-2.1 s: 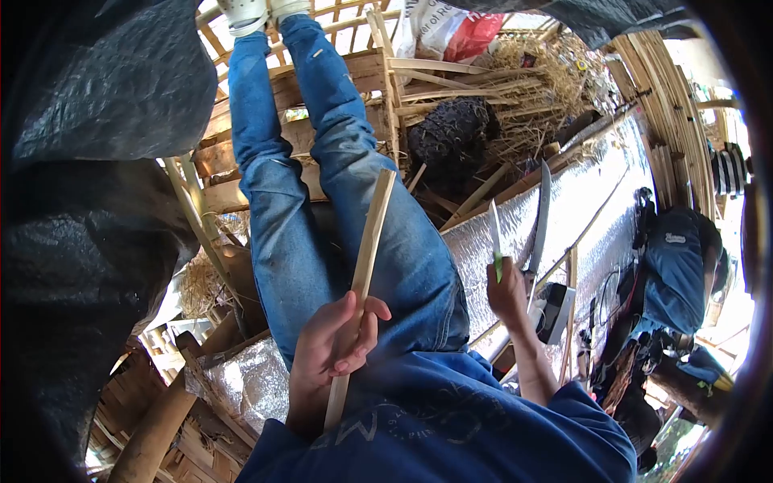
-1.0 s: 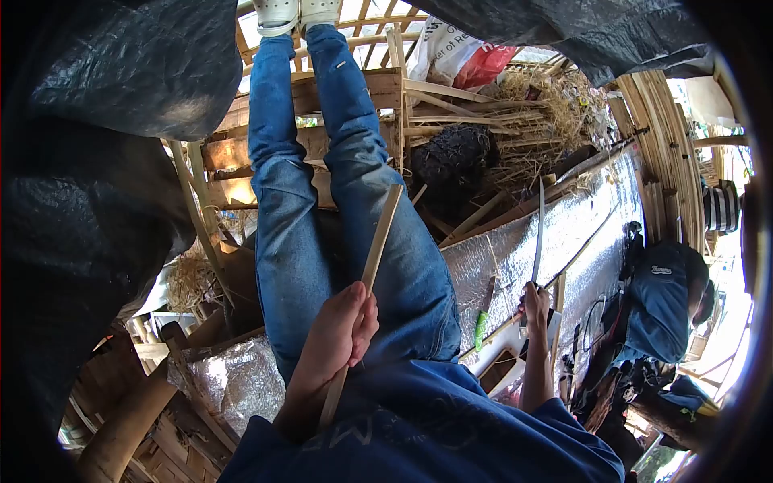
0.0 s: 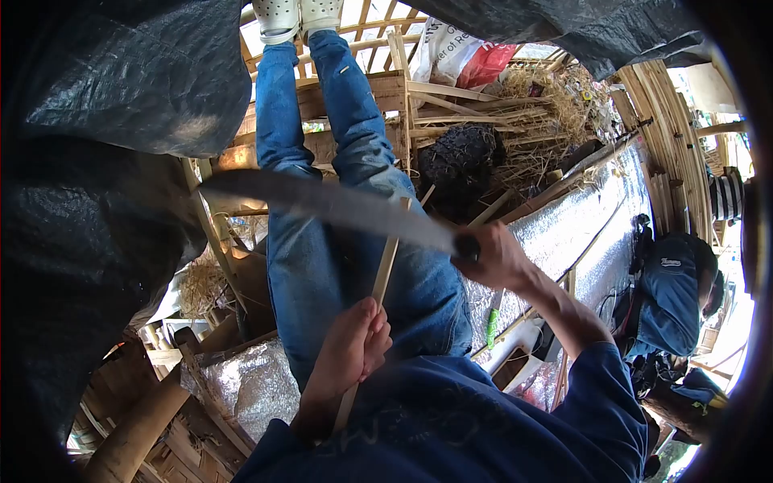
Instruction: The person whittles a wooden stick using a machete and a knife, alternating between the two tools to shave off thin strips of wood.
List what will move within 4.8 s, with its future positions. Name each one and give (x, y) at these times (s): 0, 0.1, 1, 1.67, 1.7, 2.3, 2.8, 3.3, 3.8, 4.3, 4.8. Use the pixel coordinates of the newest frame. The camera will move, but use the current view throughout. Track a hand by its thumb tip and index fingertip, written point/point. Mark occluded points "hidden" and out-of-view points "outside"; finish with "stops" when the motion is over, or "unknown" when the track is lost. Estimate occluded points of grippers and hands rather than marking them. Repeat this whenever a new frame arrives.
long wooden stick: (376, 304) (395, 313) (404, 312) (384, 301) (384, 302) (371, 286) (378, 292) (373, 296) (380, 298) (362, 286) (349, 276)
machete: (356, 211) (416, 134) (426, 145) (359, 251) (358, 253) (456, 133) (370, 226) (374, 234) (387, 204) (434, 165) (430, 182)
left hand: (367, 296)/(378, 331) (369, 301)/(380, 337) (390, 314)/(398, 338) (389, 304)/(393, 313) (389, 305)/(392, 314) (366, 278)/(388, 298) (375, 280)/(390, 301) (364, 275)/(387, 297) (384, 302)/(390, 319) (355, 264)/(376, 288) (389, 209)/(396, 236)
right hand: (459, 252)/(460, 245) (471, 215)/(475, 213) (480, 220)/(483, 218) (465, 285)/(468, 275) (464, 283)/(468, 274) (484, 226)/(492, 220) (452, 276)/(436, 236) (451, 284)/(432, 244) (459, 250)/(444, 219) (495, 241)/(471, 219) (471, 256)/(465, 229)

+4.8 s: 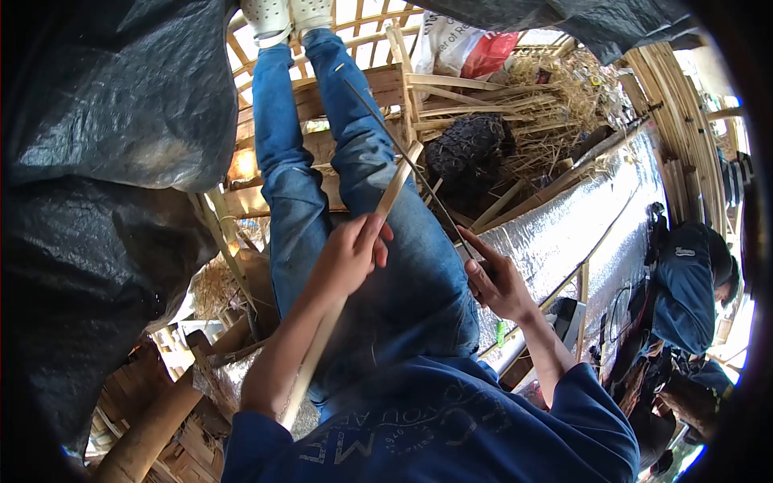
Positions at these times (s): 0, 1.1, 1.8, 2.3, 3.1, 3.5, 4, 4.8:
long wooden stick: (342, 284) (341, 250) (332, 247) (333, 257) (339, 245) (338, 249) (339, 250) (341, 242)
machete: (423, 184) (456, 190) (463, 157) (456, 143) (436, 166) (425, 176) (416, 178) (408, 167)
left hand: (380, 215)/(390, 241) (359, 238)/(356, 232) (358, 221)/(352, 229) (373, 208)/(364, 219) stops
right hand: (466, 260)/(463, 230) (472, 243)/(464, 232) (473, 169)/(467, 191) (460, 149)/(461, 172) (456, 221)/(450, 177) (440, 226)/(445, 210) (445, 218)/(454, 223) (454, 197)/(457, 202)

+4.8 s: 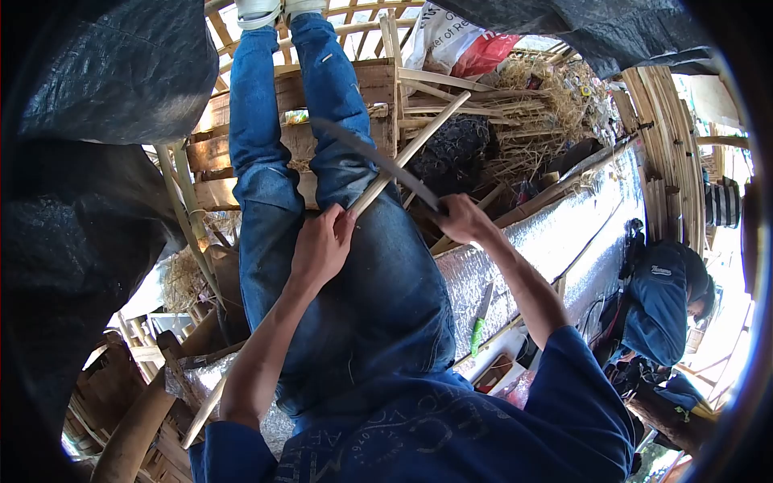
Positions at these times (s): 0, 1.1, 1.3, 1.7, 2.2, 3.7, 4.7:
long wooden stick: (318, 250) (316, 255) (308, 260) (309, 257) (308, 253) (333, 222) (337, 231)
machete: (393, 169) (405, 151) (463, 124) (423, 153) (426, 177) (430, 191) (426, 198)
left hand: (356, 213)/(343, 226) (355, 214)/(343, 227) (353, 216)/(341, 228) (349, 222)/(337, 232) (292, 273)/(286, 269) (364, 203)/(348, 218) (369, 203)/(353, 217)
right hand: (439, 205)/(441, 210) (442, 187)/(446, 193) (466, 154)/(470, 165) (442, 195)/(445, 202) (440, 226)/(438, 216) (439, 204)/(430, 222) (436, 211)/(427, 227)

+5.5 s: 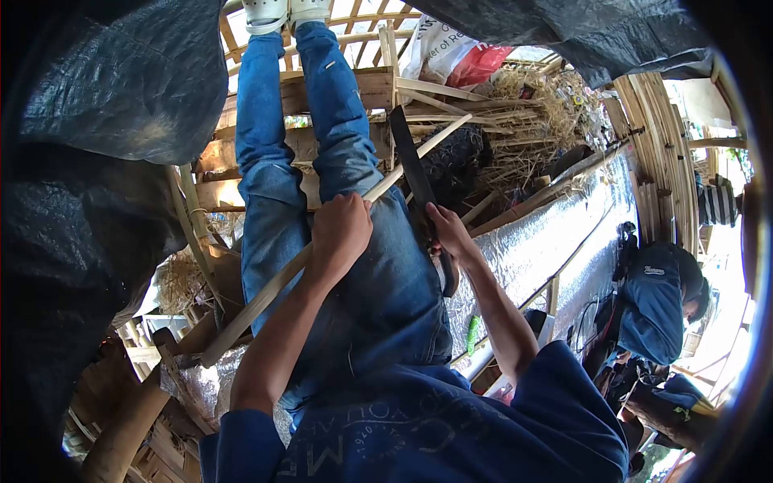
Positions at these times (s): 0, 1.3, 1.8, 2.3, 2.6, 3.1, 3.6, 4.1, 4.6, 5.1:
long wooden stick: (335, 229) (292, 148) (360, 227) (361, 228) (360, 230) (337, 248) (344, 235) stops
machete: (423, 191) (477, 178) (404, 216) (371, 208) (421, 165) (421, 176) (403, 158) (417, 150) (430, 152) (407, 151)
left hand: (369, 201)/(354, 215) (186, 250)/(177, 242) (320, 275)/(311, 275) (324, 280)/(313, 286) (316, 286)/(307, 291) (270, 331)/(264, 341) (275, 342)/(268, 356) (270, 354)/(264, 365) (267, 359)/(264, 369) (257, 362)/(262, 381)
right hand: (431, 207)/(427, 225) (473, 232)/(471, 211) (432, 262)/(425, 222) (427, 254)/(433, 242) (453, 215)/(452, 221) (448, 216)/(446, 225) (442, 215)/(436, 215) (449, 195)/(447, 198) (449, 189)/(448, 195) (437, 195)/(435, 197)

